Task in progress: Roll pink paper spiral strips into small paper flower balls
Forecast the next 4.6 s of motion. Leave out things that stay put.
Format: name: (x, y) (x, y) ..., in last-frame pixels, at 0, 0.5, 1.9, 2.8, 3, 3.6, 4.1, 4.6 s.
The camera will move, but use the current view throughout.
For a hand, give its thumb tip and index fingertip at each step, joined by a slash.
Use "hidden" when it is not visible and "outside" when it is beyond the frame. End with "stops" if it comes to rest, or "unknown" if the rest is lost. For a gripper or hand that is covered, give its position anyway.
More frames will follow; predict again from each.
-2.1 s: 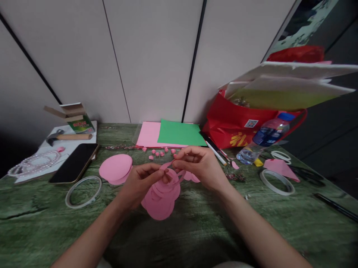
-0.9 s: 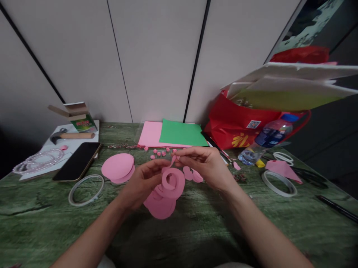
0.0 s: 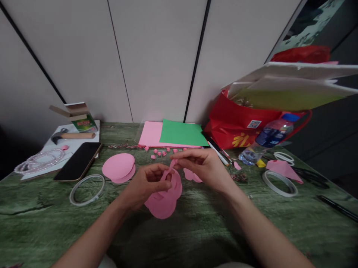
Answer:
pink paper spiral strip: (170, 176) (175, 180) (177, 181) (178, 180) (178, 180) (178, 179) (176, 183) (169, 174)
left hand: (174, 185)/(173, 173) (172, 180)/(174, 175) (172, 184)/(169, 176) (172, 182)/(172, 173) (172, 182)/(172, 174) (172, 180)/(172, 172) (174, 181)/(177, 175) (175, 184)/(176, 186)
right hand: (176, 161)/(173, 158) (174, 170)/(177, 164) (175, 170)/(175, 161) (174, 171)/(175, 164) (172, 173)/(176, 168) (174, 167)/(171, 166) (171, 174)/(173, 172) (167, 184)/(169, 171)

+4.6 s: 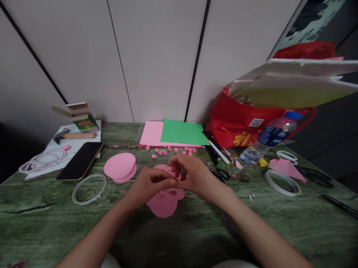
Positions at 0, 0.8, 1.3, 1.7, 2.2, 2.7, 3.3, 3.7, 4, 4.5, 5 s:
pink paper spiral strip: (169, 173) (170, 177) (170, 167) (170, 162) (173, 169) (172, 174) (170, 174) (168, 176) (167, 171) stops
left hand: (176, 183)/(177, 185) (167, 167)/(170, 170) (170, 171)/(173, 166) (169, 171)/(169, 170) (168, 171)/(167, 168) (171, 174)/(168, 165) (171, 170)/(167, 166) (169, 167)/(168, 166) (171, 175)/(169, 160) (170, 173)/(169, 158) (170, 171)/(171, 165)
right hand: (168, 183)/(169, 171) (172, 183)/(171, 173) (176, 167)/(173, 156) (176, 160)/(177, 162) (175, 175)/(167, 157) (171, 170)/(171, 172) (170, 170)/(168, 170) (170, 166)/(170, 165) (172, 163)/(172, 159) (173, 162)/(171, 158) (173, 161)/(170, 156)

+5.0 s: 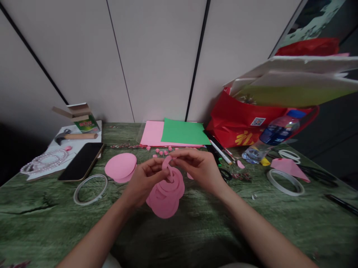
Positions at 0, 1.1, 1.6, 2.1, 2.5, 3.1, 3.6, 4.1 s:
pink paper spiral strip: (169, 170) (171, 170) (174, 173) (174, 171) (173, 172) (174, 174) (167, 170) (172, 163)
left hand: (171, 171)/(172, 165) (173, 175)/(171, 160) (174, 177)/(172, 165) (172, 175)/(172, 164) (171, 171)/(175, 165) (171, 173)/(174, 171) (162, 162)/(164, 162) (166, 165)/(167, 161)
right hand: (174, 162)/(171, 156) (177, 161)/(170, 157) (174, 167)/(173, 168) (178, 162)/(169, 164) (174, 167)/(171, 167) (169, 174)/(170, 168) (167, 174)/(167, 158) (175, 164)/(176, 153)

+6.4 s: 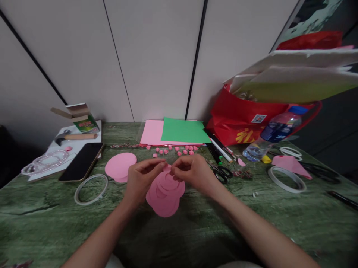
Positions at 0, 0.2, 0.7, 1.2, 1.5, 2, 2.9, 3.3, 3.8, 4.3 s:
left hand: (165, 164)/(165, 162) (168, 167)/(168, 163) (170, 167)/(171, 164) (168, 167)/(172, 165) (169, 168)/(171, 164) (168, 170)/(170, 167) (167, 168)/(168, 159) (166, 167)/(165, 163) (168, 166)/(166, 159) (166, 165)/(166, 163)
right hand: (173, 171)/(170, 174) (176, 168)/(173, 171) (177, 167)/(175, 172) (172, 164)/(169, 169) (171, 168)/(168, 168) (173, 169)/(169, 170) (169, 165)/(170, 165) (167, 168)/(167, 169) (167, 164)/(170, 165) (165, 168)/(167, 169)

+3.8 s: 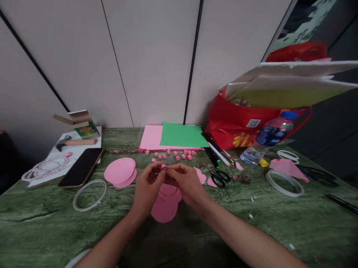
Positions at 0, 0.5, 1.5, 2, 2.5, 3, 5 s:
pink paper spiral strip: (164, 167) (162, 170) (163, 171) (165, 171) (166, 171) (165, 171) (129, 154)
left hand: (166, 171)/(164, 164) (164, 170)/(164, 168) (164, 173)/(169, 168) (164, 170)/(167, 166) (165, 171)/(168, 165) (165, 172)/(165, 162) (128, 158)/(134, 146)

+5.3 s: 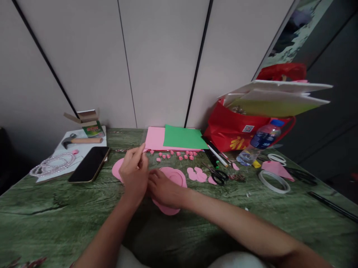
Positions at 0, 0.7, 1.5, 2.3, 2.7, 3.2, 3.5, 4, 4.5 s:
thin white tape roll: hidden (162, 173) (156, 167) (155, 160) (153, 160) (153, 160) (154, 161) (154, 161) (156, 171)
small black-handled scissors: (217, 175) (210, 168) (182, 170) (171, 169) (170, 168) (168, 173) (169, 173) (194, 165) (206, 181)
left hand: (145, 154)/(149, 144) (150, 155)/(147, 149) (139, 153)/(135, 147) (142, 155)/(139, 148) (140, 154)/(138, 148) (141, 154)/(138, 148) (142, 154)/(140, 148) (143, 155)/(143, 147) (148, 163)/(151, 160)
right hand: (145, 191)/(144, 191) (210, 167)/(207, 166) (178, 180)/(176, 165) (167, 169)/(167, 157) (172, 170)/(164, 161) (168, 180)/(166, 168) (169, 179)/(166, 170) (192, 167)/(188, 157) (217, 184)/(207, 181)

